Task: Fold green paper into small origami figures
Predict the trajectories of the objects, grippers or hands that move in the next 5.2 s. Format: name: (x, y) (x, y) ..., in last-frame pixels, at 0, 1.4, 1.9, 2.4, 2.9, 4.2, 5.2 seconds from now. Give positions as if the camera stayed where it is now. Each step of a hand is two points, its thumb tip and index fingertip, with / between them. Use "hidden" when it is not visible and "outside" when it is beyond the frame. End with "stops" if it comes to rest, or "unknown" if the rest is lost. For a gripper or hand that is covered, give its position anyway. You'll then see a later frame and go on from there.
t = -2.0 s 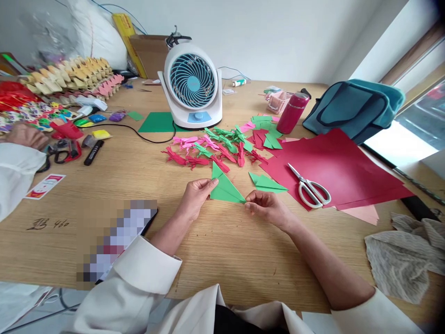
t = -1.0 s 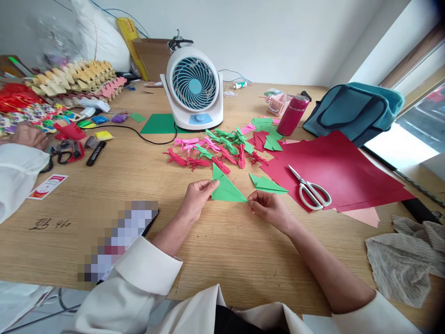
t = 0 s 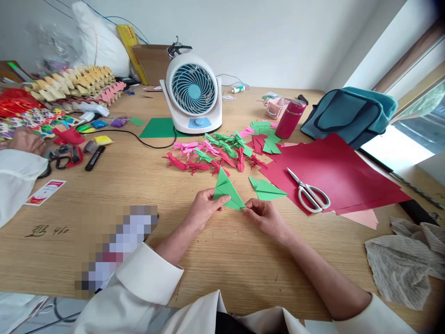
folded green paper triangle: (227, 192) (223, 190) (225, 196) (246, 201) (251, 192) (249, 198) (247, 205)
left hand: (233, 198)/(227, 199) (217, 181)/(213, 193) (223, 185)/(222, 186) (246, 192)/(246, 200) (250, 194)/(242, 200) (242, 199)/(241, 203) (246, 191)/(245, 199)
right hand: (241, 210)/(248, 217) (228, 209)/(242, 221) (238, 196)/(235, 193) (252, 193)/(251, 195) (252, 193)/(255, 194) (249, 201)/(250, 202) (255, 201)/(252, 205)

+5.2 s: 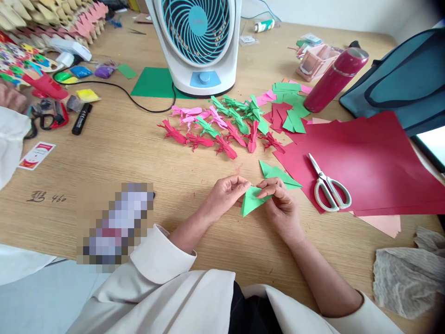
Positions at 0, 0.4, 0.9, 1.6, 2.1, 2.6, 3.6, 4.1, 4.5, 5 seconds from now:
folded green paper triangle: (253, 199) (255, 197) (250, 186) (257, 186) (255, 184) (256, 185) stops
left hand: (254, 185)/(251, 191) (258, 192)/(253, 192) (249, 182)/(242, 183) (256, 189)/(248, 192) stops
right hand: (263, 194)/(259, 200) (265, 192)/(260, 187) (252, 195)/(253, 199) (252, 192)/(257, 202) (250, 195)/(252, 204) (250, 195)/(251, 206) (245, 201)/(253, 207) stops

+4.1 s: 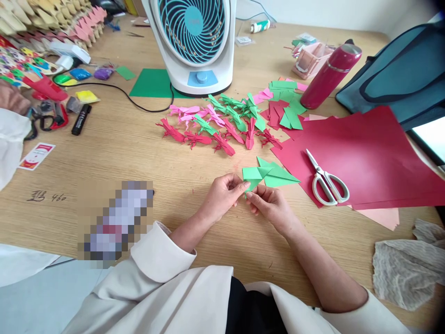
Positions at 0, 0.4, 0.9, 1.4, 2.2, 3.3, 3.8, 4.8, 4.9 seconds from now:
folded green paper triangle: (254, 176) (253, 175) (256, 177) (256, 182) (258, 183) (261, 187) stops
right hand: (244, 192)/(249, 202) (242, 196)/(250, 202) (242, 196)/(251, 201) (244, 194)/(248, 201) (244, 194)/(250, 204) (253, 187)/(255, 188) (251, 189)/(255, 192) stops

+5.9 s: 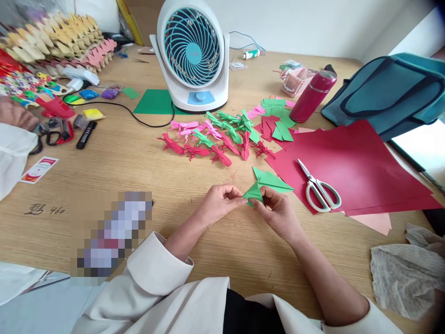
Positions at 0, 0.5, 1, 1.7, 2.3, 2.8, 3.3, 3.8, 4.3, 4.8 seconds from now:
folded green paper triangle: (253, 193) (249, 190) (249, 189) (250, 194) (251, 194) (247, 198) (247, 201) (246, 202) (244, 205) (248, 195)
left hand: (250, 201)/(242, 202) (250, 198)/(241, 199) (251, 198)/(241, 200) (255, 202)/(241, 203) (252, 204)/(238, 208) (252, 201)/(238, 206) (254, 202)/(241, 204) (251, 199)/(242, 201) (246, 191)/(239, 193) (249, 195)/(243, 200)

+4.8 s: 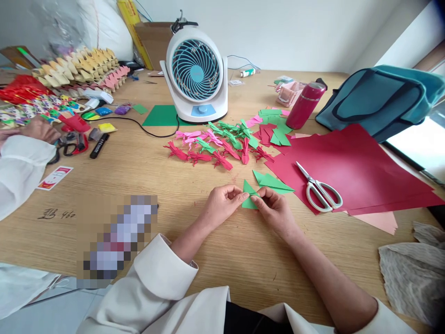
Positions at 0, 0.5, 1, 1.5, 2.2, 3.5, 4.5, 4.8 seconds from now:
folded green paper triangle: (249, 195) (251, 204) (250, 221) (252, 226) (251, 202) (257, 205) (255, 191) (254, 192)
left hand: (250, 194)/(245, 200) (248, 199)/(242, 205) (248, 208)/(239, 213) (252, 214)/(243, 217) (249, 197)/(243, 203) (251, 201)/(244, 208) (248, 195)/(243, 201) (249, 195)/(242, 202)
right hand: (251, 197)/(256, 203) (249, 200)/(255, 203) (248, 204)/(254, 206) (260, 191)/(264, 198) (252, 197)/(259, 207) (255, 196)/(267, 207) (246, 203)/(254, 207) (247, 202)/(255, 208)

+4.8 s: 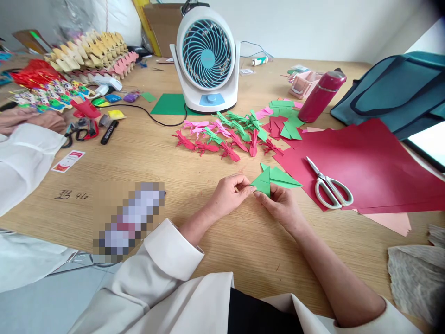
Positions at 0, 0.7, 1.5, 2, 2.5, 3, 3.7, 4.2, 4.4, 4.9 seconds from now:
folded green paper triangle: (263, 183) (254, 172) (242, 182) (235, 178) (234, 177) (221, 176) stops
folded green paper triangle: (283, 178) (283, 178) (275, 177) (275, 175) (273, 174) (258, 182) (253, 188) (252, 210) (247, 207) (260, 196)
left hand: (256, 187)/(248, 193) (252, 178)/(240, 183) (231, 176)/(230, 183) (226, 169)/(226, 173) (224, 168)/(231, 162) (249, 179)/(249, 174) (251, 183)/(249, 179) (263, 195)/(260, 189) (264, 199)/(266, 196) (258, 183)/(254, 189)
right hand: (254, 194)/(261, 200) (258, 188)/(264, 198) (281, 178)/(282, 174) (283, 177)/(283, 179) (280, 174)/(283, 178) (267, 182)/(270, 181) (262, 187)/(262, 182) (260, 196)/(256, 178) (259, 200)/(254, 192) (265, 186)/(268, 190)

